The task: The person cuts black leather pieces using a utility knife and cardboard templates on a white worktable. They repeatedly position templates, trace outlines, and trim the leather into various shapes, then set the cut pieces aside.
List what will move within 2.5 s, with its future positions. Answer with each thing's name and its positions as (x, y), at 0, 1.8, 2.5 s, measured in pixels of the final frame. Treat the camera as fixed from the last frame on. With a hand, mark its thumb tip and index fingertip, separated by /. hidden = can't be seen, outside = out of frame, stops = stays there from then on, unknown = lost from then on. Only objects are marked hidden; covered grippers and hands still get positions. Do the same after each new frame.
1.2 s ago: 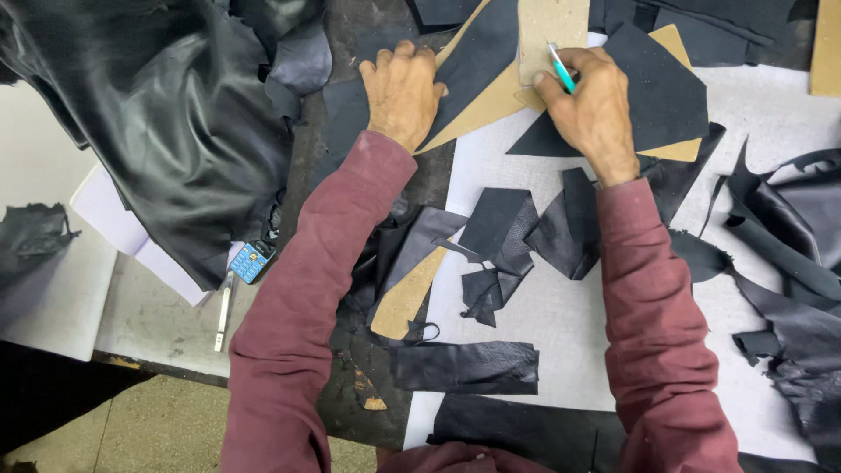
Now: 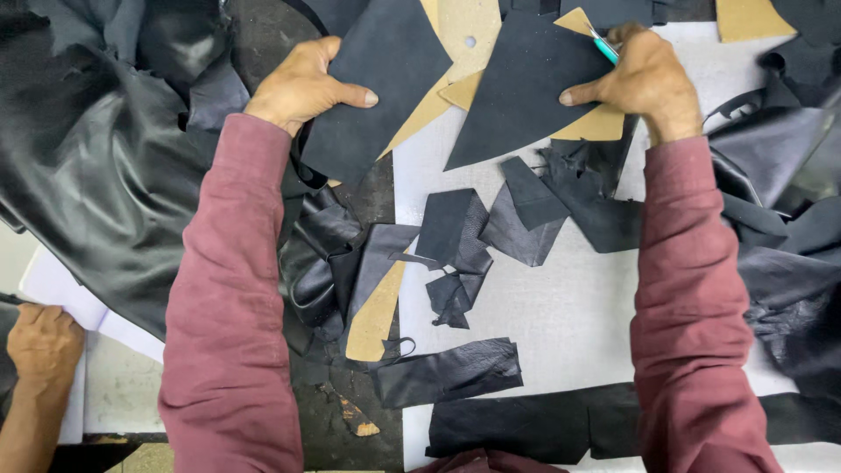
teal utility knife: (605, 47) (816, 59) (577, 362)
tan templates stacked with angular black leather: (539, 89) (757, 15) hidden
left hand: (371, 104)/(368, 64) (475, 236)/(457, 200) (364, 341)/(354, 336)
right hand: (569, 101)/(618, 39) outside (543, 350)/(553, 329)

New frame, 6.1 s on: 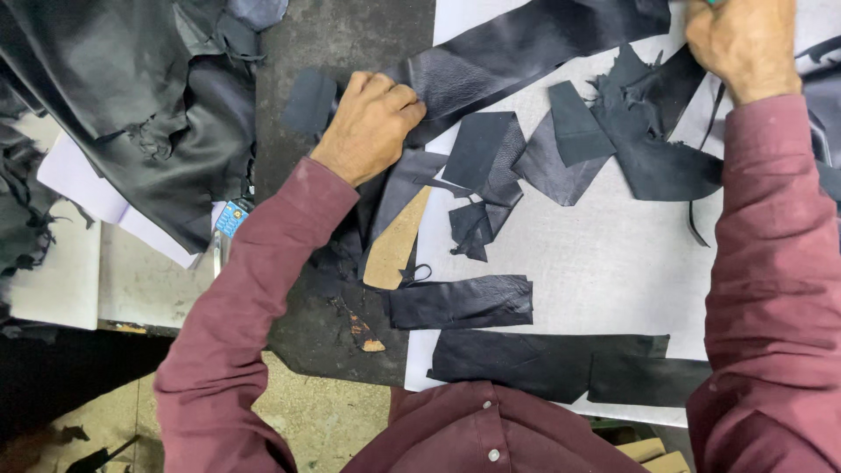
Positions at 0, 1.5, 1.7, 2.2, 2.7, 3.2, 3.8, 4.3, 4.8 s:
teal utility knife: (714, 3) (635, 203) (656, 217) (598, 221) (733, 309) outside outside outside (609, 319)
glossy triangular black leather piece: hidden (511, 211) (516, 200) (515, 215) (593, 271) (593, 254) (591, 259) (595, 252) (630, 240)
matte triangular black leather piece: hidden hidden hidden hidden hidden hidden hidden outside (563, 261)
long glossy black leather strip: (532, 53) hidden hidden (509, 43) stops
left hand: (402, 116)/(420, 101) (473, 259)/(469, 224) (415, 202)/(406, 175) (476, 197)/(463, 131) (540, 266)/(539, 249) (559, 230)/(550, 202) (551, 246)/(544, 208) (546, 228)/(543, 194) (539, 215)/(521, 191)
right hand: (705, 8)/(702, 3) (583, 224)/(589, 214) (609, 224)/(626, 210) (586, 222)/(609, 215) (672, 293)/(691, 269) outside unknown

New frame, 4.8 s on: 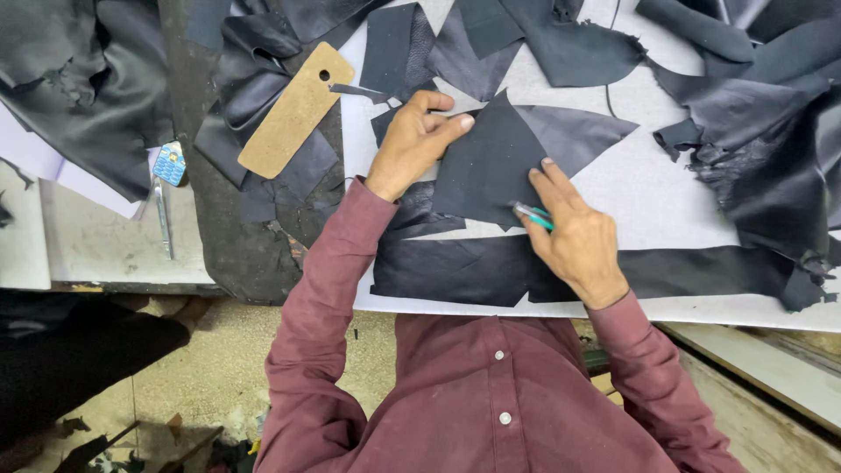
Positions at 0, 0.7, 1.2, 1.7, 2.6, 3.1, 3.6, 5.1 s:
teal utility knife: (536, 217) (570, 157) (668, 112) outside hidden hidden (798, 462) (640, 313)
wide curved tan cardboard template: hidden hidden hidden hidden outside outside (814, 377) hidden
glossy triangular black leather piece: (559, 142) (521, 171) outside outside hidden hidden hidden hidden
matte triangular black leather piece: (493, 168) (521, 167) outside outside hidden hidden hidden hidden
left hand: (466, 125)/(451, 106) (488, 131)/(492, 115) outside outside outside outside outside (455, 319)/(455, 305)
right hand: (530, 202)/(538, 164) (565, 168)/(568, 107) (639, 100)/(642, 85) outside outside outside (791, 423)/(787, 425) (634, 299)/(647, 285)

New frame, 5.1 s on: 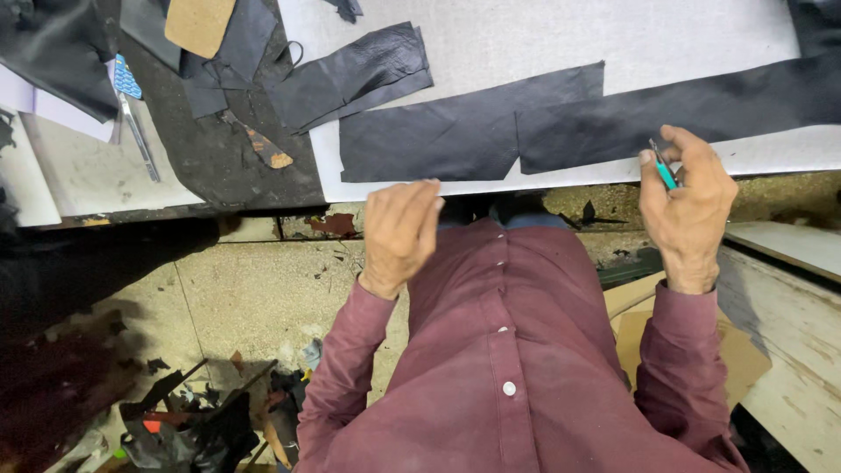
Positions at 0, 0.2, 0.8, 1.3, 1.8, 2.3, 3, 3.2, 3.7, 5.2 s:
teal utility knife: (664, 171) (663, 180) (582, 159) (500, 133) outside outside outside outside outside outside
notched black leather strip: (460, 134) (460, 134) (463, 134) (459, 145) outside outside outside outside outside outside
left hand: (442, 201)/(438, 182) (405, 178)/(393, 154) (401, 142)/(378, 111) (387, 172)/(400, 135) outside outside outside outside outside outside
right hand: (656, 156)/(672, 134) (643, 163)/(657, 149) (565, 150)/(593, 120) (483, 142)/(486, 85) outside outside outside outside outside outside

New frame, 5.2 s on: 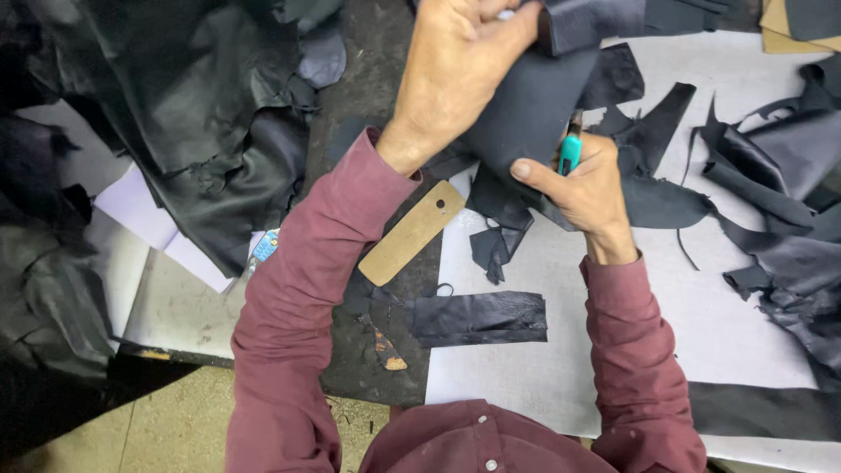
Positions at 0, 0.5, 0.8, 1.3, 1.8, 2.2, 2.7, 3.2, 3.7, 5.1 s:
teal utility knife: (570, 150) (626, 167) outside (588, 20) outside outside (805, 446) outside outside (683, 49)
long pale cardboard template: (602, 9) (602, 9) (602, 9) (602, 9) outside outside outside outside outside hidden
notched black leather strip: (532, 99) (602, 59) outside outside outside hidden hidden hidden hidden hidden
long glossy black leather strip: (762, 410) (762, 410) (762, 410) (762, 410) (762, 410) (762, 410) (762, 410) (762, 410) (762, 410) (550, 104)
shaped black leather panel: (539, 99) (572, 90) outside outside hidden hidden hidden hidden hidden hidden
left hand: (526, 19)/(524, 30) outside unknown
right hand: (524, 168)/(539, 154) (590, 160)/(604, 162) outside (568, 30)/outside (581, 9)/outside outside (758, 397)/(751, 386) outside outside (646, 81)/(667, 68)

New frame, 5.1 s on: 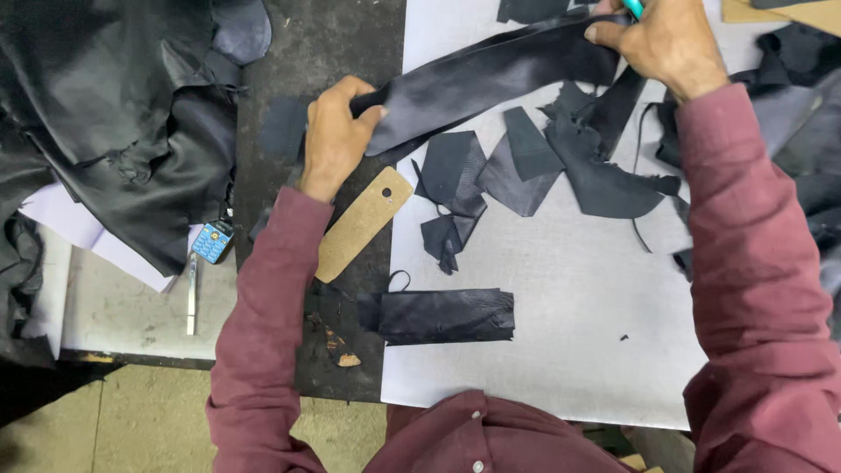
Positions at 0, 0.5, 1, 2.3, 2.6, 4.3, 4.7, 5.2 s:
teal utility knife: (633, 8) hidden hidden (685, 292) (693, 275) (695, 349) (657, 395) hidden
long glossy black leather strip: (493, 89) hidden hidden (591, 260) (601, 259) (564, 273) (611, 297) (801, 241)
long glossy black leather strip: (493, 72) hidden hidden (597, 256) (603, 255) (566, 267) (618, 295) (795, 242)
short glossy black leather piece: (299, 200) (299, 200) (307, 195) (521, 141) (535, 134) (526, 154) stops
left hand: (385, 110)/(373, 98) (247, 147)/(224, 152) (309, 189)/(281, 183) (523, 211)/(540, 173) (528, 199)/(547, 176) unknown

